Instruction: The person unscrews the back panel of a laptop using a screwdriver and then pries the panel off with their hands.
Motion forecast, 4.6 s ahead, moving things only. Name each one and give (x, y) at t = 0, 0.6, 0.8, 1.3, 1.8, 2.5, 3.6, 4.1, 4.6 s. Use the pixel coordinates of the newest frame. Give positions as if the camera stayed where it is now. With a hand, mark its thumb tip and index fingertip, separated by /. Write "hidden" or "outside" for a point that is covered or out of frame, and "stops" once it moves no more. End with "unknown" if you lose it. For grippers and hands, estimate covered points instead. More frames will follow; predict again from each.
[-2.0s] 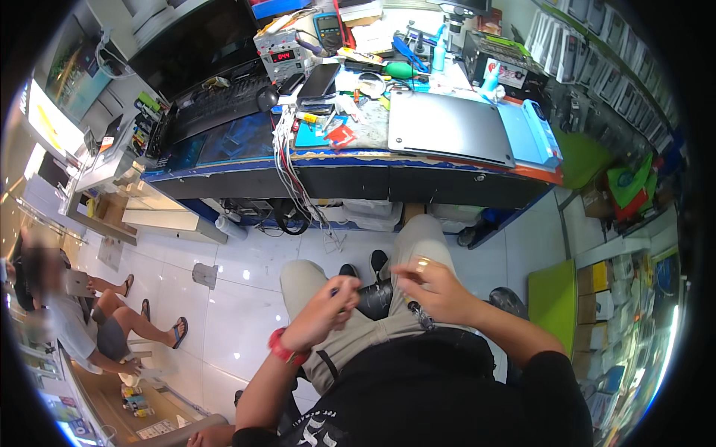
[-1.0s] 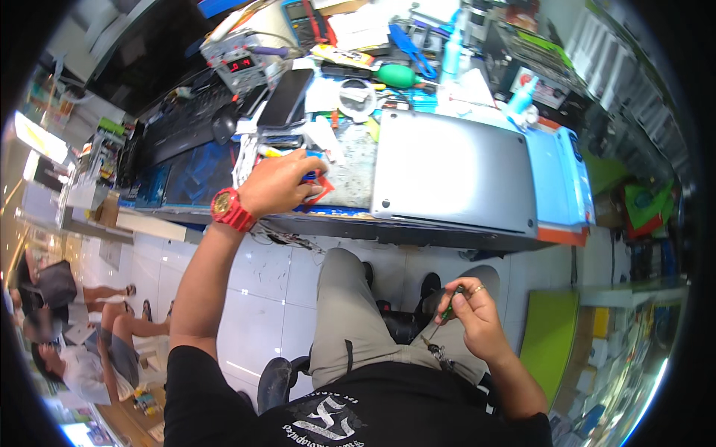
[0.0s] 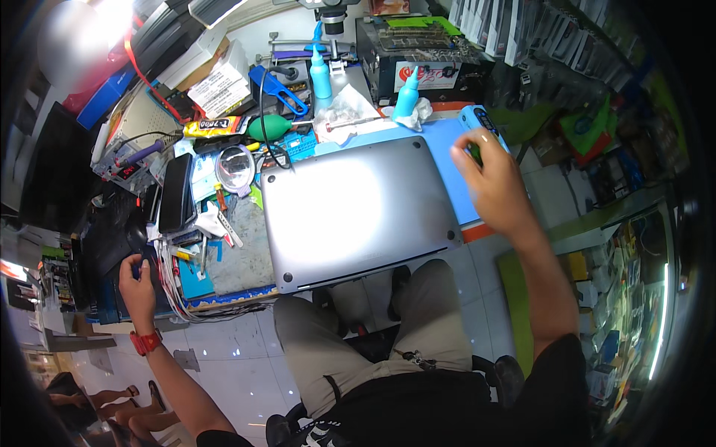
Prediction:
blue-handled screwdriver: (227, 222) (335, 176) (358, 120) (348, 119) (235, 277) hidden (339, 128) (354, 92) (362, 136)
green-handled screwdriver: (474, 152) (435, 74) (428, 78) (411, 86) (452, 97) (473, 135) hidden (475, 113) hidden
crumpled tissue wad: (417, 114) (417, 114) (417, 114) (417, 114) (417, 114) (436, 140) (441, 89) (445, 106) (445, 106)
white wipe sheet: (347, 112) (347, 112) (347, 112) (347, 112) (347, 112) (347, 112) (351, 106) (374, 91) (447, 88)
left hand: (142, 261)/(139, 260) (332, 172)/(327, 171) (338, 122)/(339, 119) (331, 123)/(330, 114) (232, 282)/(228, 262) (169, 271)/(173, 256) (337, 135)/(324, 120) (364, 94)/(348, 97) (388, 125)/(383, 124)
right hand: (457, 151)/(460, 148) (408, 84)/(431, 83) (394, 88)/(414, 87) (389, 99)/(410, 91) (425, 110)/(445, 84) (442, 141)/(452, 109) (450, 94)/(449, 90) (469, 117)/(468, 106) (469, 100)/(464, 94)

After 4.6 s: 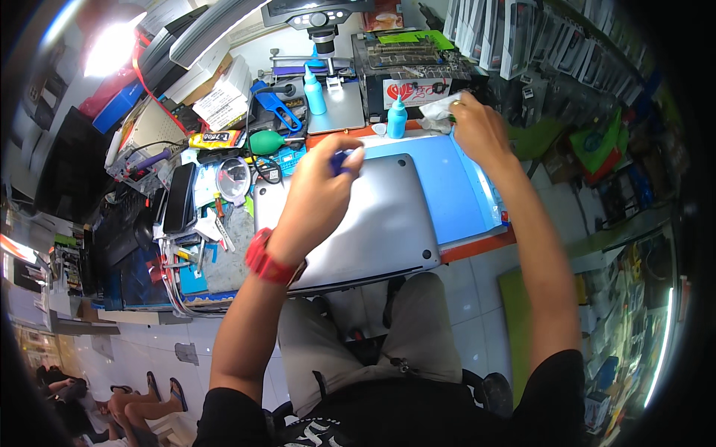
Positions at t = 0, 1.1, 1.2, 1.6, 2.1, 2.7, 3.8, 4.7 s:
blue-handled screwdriver: (338, 162) (375, 308) (377, 310) (339, 326) (264, 322) (254, 310) (290, 316) (471, 251)
green-handled screwdriver: hidden (421, 291) (419, 295) (455, 281) (473, 251) (463, 248) (456, 158) (460, 177)
left hand: (362, 152)/(361, 149) (321, 286)/(395, 292) (323, 286)/(399, 291) (357, 318)/(358, 329) (271, 311)/(279, 313) (260, 298)/(268, 310) (285, 321)/(295, 308) (314, 290)/(280, 261)
right hand: (460, 120)/(455, 114) (447, 257)/(401, 278) (451, 260)/(403, 279) (456, 271)/(447, 256) (472, 250)/(476, 233) (460, 247)/(466, 231) (453, 165)/(459, 149) (466, 251)/(474, 238)

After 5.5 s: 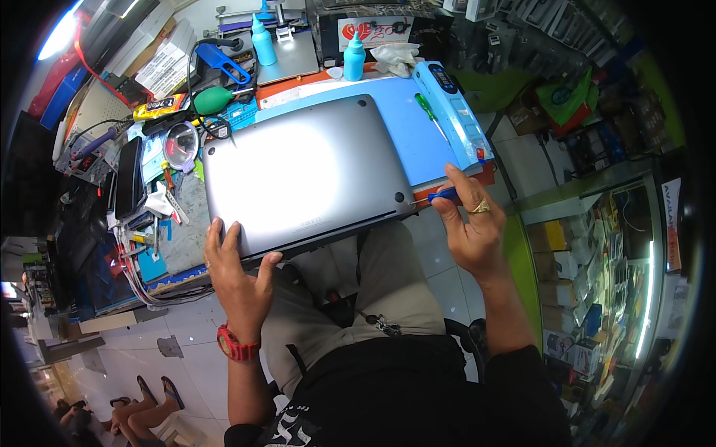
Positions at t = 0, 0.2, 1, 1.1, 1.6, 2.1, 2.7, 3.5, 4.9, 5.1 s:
blue-handled screwdriver: (443, 196) (442, 198) (428, 199) (423, 199) (435, 194) (425, 199) (438, 190) (450, 187) (524, 179) (528, 174)
left hand: (275, 252)/(235, 226) (264, 252)/(232, 226) (281, 249)/(241, 221) (280, 249)/(241, 221) (277, 249)/(242, 224) (360, 241)/(346, 212) (391, 224)/(385, 195) (403, 215)/(401, 192) (305, 81)/(293, 85) (294, 104)/(286, 111)
right hand: (434, 200)/(444, 165) (433, 201)/(439, 170) (439, 202)/(447, 198) (435, 203)/(440, 196) (437, 199)/(448, 198) (434, 199)/(449, 194) (436, 198)/(442, 188) (454, 190)/(453, 187) (509, 174)/(519, 172) (514, 169)/(516, 168)

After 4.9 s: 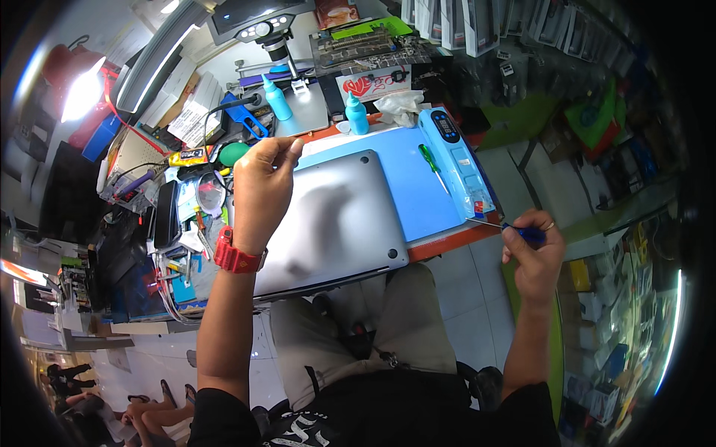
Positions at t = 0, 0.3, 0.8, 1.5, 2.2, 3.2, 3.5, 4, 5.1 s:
blue-handled screwdriver: (524, 232) (526, 228) (438, 158) (394, 138) (466, 112) hidden hidden (454, 71) (438, 96)
left hand: (306, 146)/(299, 149) (298, 168)/(293, 173) (267, 249)/(264, 251) (235, 285)/(234, 286) (235, 273)/(235, 276) (227, 273)/(227, 278) stops
right hand: (507, 229)/(519, 225) (510, 224)/(514, 222) (418, 158)/(425, 161) (400, 137)/(393, 129) (454, 109)/(460, 107) (441, 75)/(442, 80) (436, 75)/(438, 80) (432, 75)/(435, 79) (425, 105)/(437, 104)

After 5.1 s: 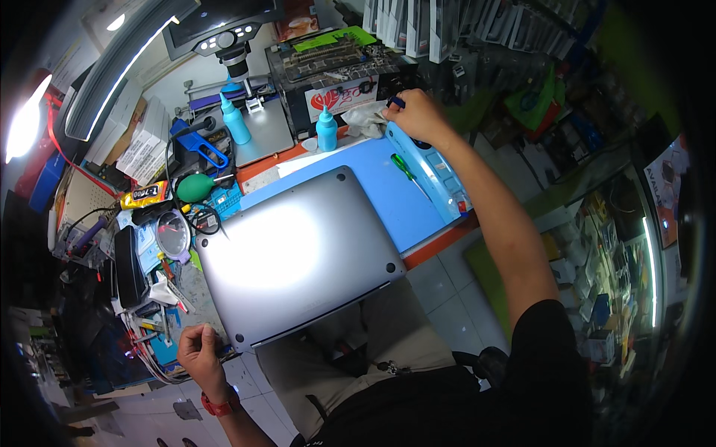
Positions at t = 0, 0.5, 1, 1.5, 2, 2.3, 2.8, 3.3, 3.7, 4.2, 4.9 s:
blue-handled screwdriver: (397, 103) (379, 119) (372, 125) (371, 129) (362, 133) (361, 128) (359, 131) (404, 93) (403, 86) (397, 90) (388, 96)
right hand: (385, 113)/(396, 112) (383, 126)/(390, 121) (381, 131)/(387, 126) (379, 133)/(385, 127) (377, 133)/(377, 129) (379, 125)/(378, 121) (376, 131)/(372, 129) (395, 94)/(397, 89) (396, 85)/(401, 83) (391, 90)/(400, 83) (396, 94)/(402, 92)

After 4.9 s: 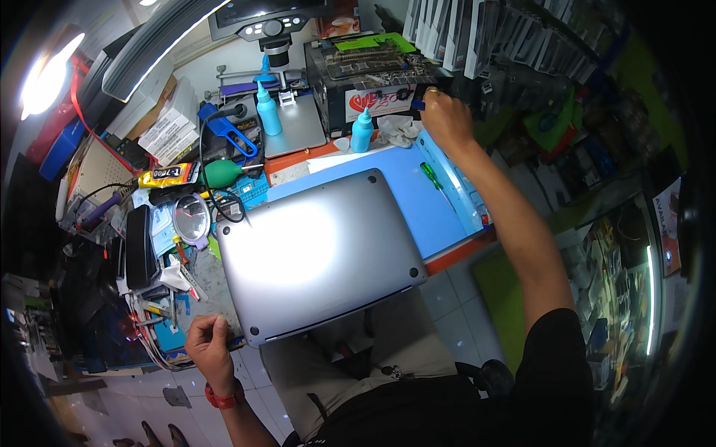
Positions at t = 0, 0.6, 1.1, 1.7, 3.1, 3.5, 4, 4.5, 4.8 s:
blue-handled screwdriver: (418, 105) (430, 106) (424, 105) (460, 105) (230, 307) (266, 258) (368, 260) (452, 233) (474, 234)
left hand: (218, 318)/(217, 321) (220, 319)/(220, 322) (218, 318)/(218, 322) (218, 319)/(218, 322) (211, 329)/(206, 326) (229, 312)/(226, 310) (228, 317)/(222, 312) (220, 303)/(217, 303) (224, 311)/(219, 306)
right hand: (426, 104)/(432, 103) (428, 103)/(433, 96) (424, 105)/(430, 101) (442, 99)/(444, 101) (239, 302)/(230, 297) (263, 266)/(252, 257) (346, 265)/(337, 252) (431, 245)/(431, 231) (459, 246)/(447, 231)

